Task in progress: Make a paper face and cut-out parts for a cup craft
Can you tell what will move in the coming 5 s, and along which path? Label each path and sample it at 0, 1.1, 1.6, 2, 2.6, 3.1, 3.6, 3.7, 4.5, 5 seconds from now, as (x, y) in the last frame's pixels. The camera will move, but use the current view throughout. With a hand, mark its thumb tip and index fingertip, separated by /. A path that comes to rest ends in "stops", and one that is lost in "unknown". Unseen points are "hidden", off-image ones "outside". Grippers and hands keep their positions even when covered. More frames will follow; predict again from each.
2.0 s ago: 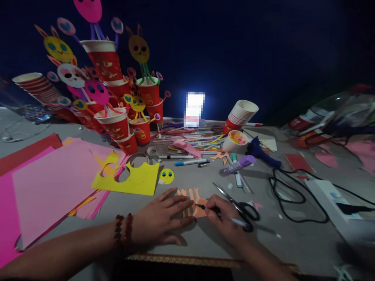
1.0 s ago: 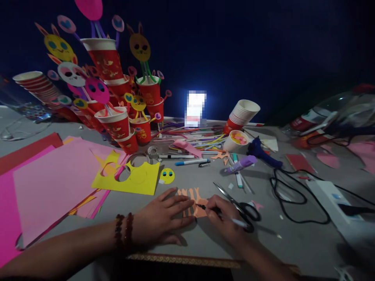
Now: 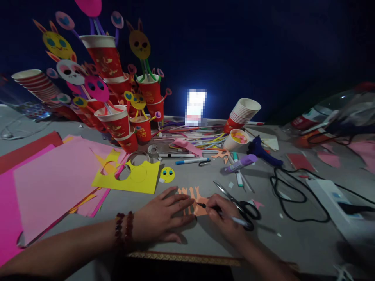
black and white pen: (226, 215) (226, 215) (227, 216) (227, 217) (228, 219) (229, 220) (228, 220) (228, 220) (234, 211) (233, 216)
right hand: (209, 207)/(210, 214) (211, 207)/(212, 215) (212, 208)/(212, 215) (213, 209)/(214, 216) (213, 210)/(216, 219) (214, 212)/(217, 221) (213, 213)/(217, 224) (213, 214)/(217, 224) (217, 203)/(217, 206) (216, 208)/(217, 214)

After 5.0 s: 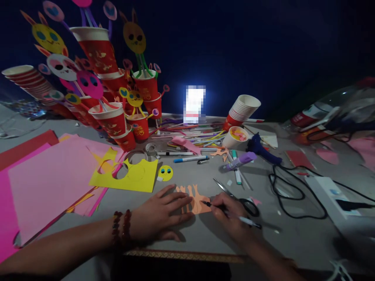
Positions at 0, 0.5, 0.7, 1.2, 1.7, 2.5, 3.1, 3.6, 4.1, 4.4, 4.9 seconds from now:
right hand: (214, 206)/(215, 212) (213, 205)/(214, 212) (213, 206)/(215, 213) (213, 205)/(214, 212) (212, 205)/(214, 212) (213, 208)/(216, 216) (216, 210)/(221, 220) (218, 209)/(222, 221) (216, 205)/(218, 213) (213, 204)/(214, 211) (213, 205)/(215, 212)

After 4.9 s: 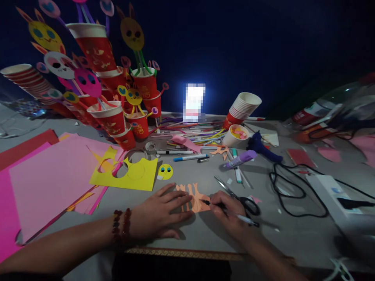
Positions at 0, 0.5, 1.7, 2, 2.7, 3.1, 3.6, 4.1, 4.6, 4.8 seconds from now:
black and white pen: (230, 212) (230, 212) (230, 212) (230, 212) (233, 215) (234, 216) stops
right hand: (213, 203)/(215, 211) (213, 202)/(214, 209) (213, 203)/(214, 210) (213, 203)/(215, 210) (216, 204)/(217, 212) (217, 205)/(219, 213) (219, 206)/(222, 216) (219, 207)/(223, 217) stops

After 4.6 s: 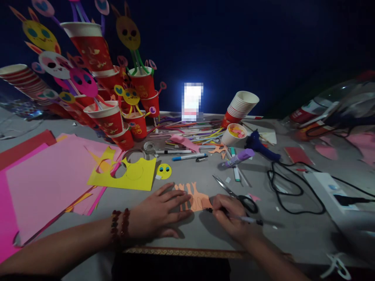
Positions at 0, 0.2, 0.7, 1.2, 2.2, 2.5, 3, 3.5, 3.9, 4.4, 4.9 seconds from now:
black and white pen: (234, 216) (233, 216) (236, 215) (233, 211) (221, 213) (220, 213) (220, 214) (220, 214) (220, 214) stops
right hand: (218, 208)/(223, 217) (218, 207)/(222, 218) (218, 206)/(221, 215) (213, 202)/(213, 203) (206, 206)/(208, 213) (205, 206)/(207, 213) (205, 206)/(207, 213) (205, 207)/(208, 214) (206, 208)/(209, 216) (208, 210)/(210, 218) (209, 210)/(211, 219)

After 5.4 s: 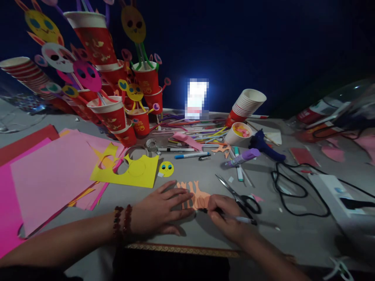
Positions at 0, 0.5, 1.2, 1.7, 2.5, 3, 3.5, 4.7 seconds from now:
black and white pen: (226, 216) (237, 214) (233, 203) (229, 209) (217, 180) (217, 180) (217, 180) (213, 182)
left hand: (182, 237)/(194, 212) (182, 236)/(195, 212) (182, 235)/(195, 212) (182, 237)/(195, 214) (179, 228)/(191, 212) (179, 228)/(192, 212) (178, 220)/(191, 211) (181, 216)/(191, 212)
right hand: (213, 210)/(215, 219) (219, 204)/(221, 212) (222, 191)/(216, 188) (220, 199)/(211, 195) (211, 214)/(204, 196) (210, 209)/(203, 198) (210, 208)/(204, 197) (216, 183)/(207, 174)

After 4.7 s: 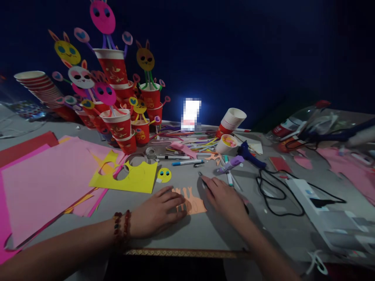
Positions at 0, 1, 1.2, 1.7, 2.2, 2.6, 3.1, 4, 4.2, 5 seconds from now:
black and white pen: (207, 186) (222, 209) (222, 209) (222, 209) (222, 209) (223, 210) stops
right hand: (210, 187)/(202, 179) (209, 203)/(208, 209) (208, 203)/(208, 210) (207, 203)/(207, 209) (208, 203)/(207, 209) (209, 204)/(208, 210) (209, 204)/(209, 211) (210, 206)/(209, 213) (210, 206)/(210, 213) (210, 207)/(211, 215)

